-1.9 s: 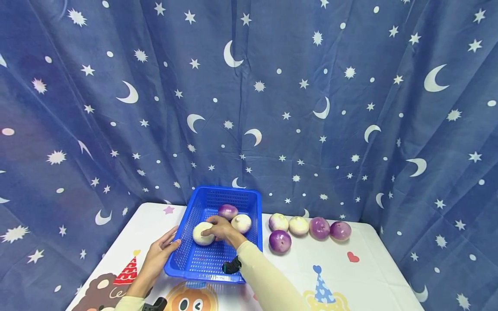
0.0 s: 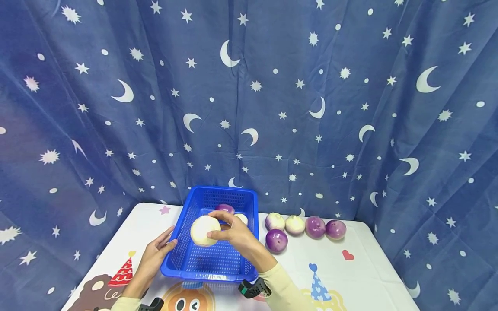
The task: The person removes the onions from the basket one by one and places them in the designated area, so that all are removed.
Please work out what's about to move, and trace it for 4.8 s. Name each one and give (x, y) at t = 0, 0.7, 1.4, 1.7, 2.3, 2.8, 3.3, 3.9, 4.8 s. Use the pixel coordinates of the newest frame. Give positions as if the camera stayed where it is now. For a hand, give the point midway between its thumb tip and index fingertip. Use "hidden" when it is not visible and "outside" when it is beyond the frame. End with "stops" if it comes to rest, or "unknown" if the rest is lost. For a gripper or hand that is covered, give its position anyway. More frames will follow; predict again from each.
white onion: (205, 231) (225, 233) (257, 238) (264, 240) (280, 239) (290, 240) (298, 242) stops
right hand: (207, 226) (228, 228) (259, 233) (266, 235) (283, 235) (292, 235) (300, 236) stops

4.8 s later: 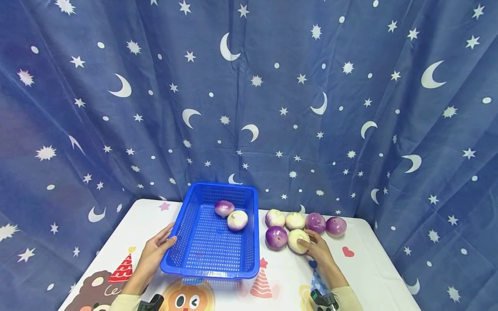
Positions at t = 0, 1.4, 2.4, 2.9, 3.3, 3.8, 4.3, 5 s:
right hand: (301, 235) (296, 223) (248, 217) (234, 213) (228, 210) (227, 208) (229, 208) (225, 213)

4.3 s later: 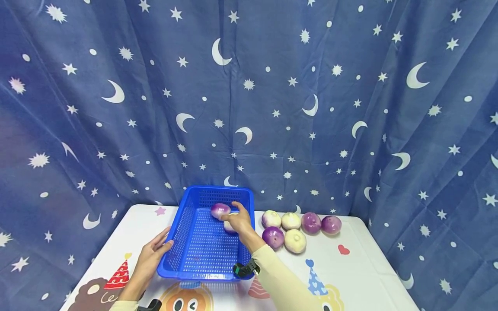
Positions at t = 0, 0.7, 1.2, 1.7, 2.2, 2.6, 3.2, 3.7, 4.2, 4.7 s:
white onion with purple tinge: (232, 224) (226, 225) (225, 227) (224, 227) (222, 227) (219, 228) (218, 221) (222, 224) (233, 227) (247, 230)
right hand: (225, 210) (221, 216) (223, 219) (222, 223) (221, 223) (217, 224) (217, 218) (222, 220) (233, 223) (248, 226)

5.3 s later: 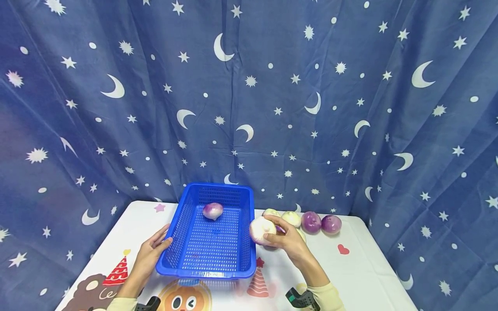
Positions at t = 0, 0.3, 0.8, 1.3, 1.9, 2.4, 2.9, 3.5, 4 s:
white onion with purple tinge: (262, 231) (272, 233) (288, 235) (299, 235) (307, 236) (318, 239) (317, 242) stops
right hand: (263, 227) (274, 230) (290, 231) (301, 231) (310, 231) (321, 234) (320, 237) (321, 238) (331, 234)

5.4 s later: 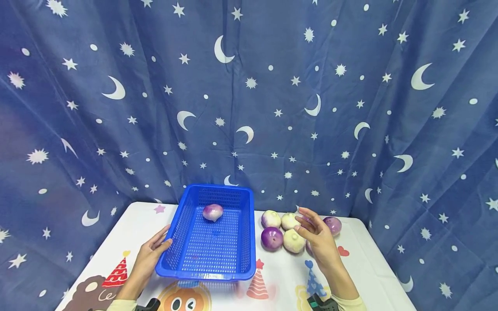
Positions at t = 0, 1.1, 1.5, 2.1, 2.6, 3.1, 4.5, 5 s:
right hand: (296, 217) (240, 205) (226, 202) (218, 196) (218, 200) (217, 205) (213, 211) (212, 206)

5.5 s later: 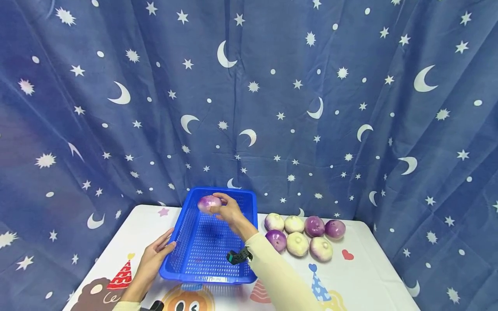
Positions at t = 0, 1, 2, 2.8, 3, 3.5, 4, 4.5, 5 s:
light purple onion: (209, 205) (217, 209) (239, 220) (274, 228) (280, 233) (296, 239) (312, 237) (326, 237) (341, 239)
right hand: (210, 203) (219, 208) (240, 221) (276, 228) (283, 232) (297, 239) (314, 237) (329, 237) (344, 239)

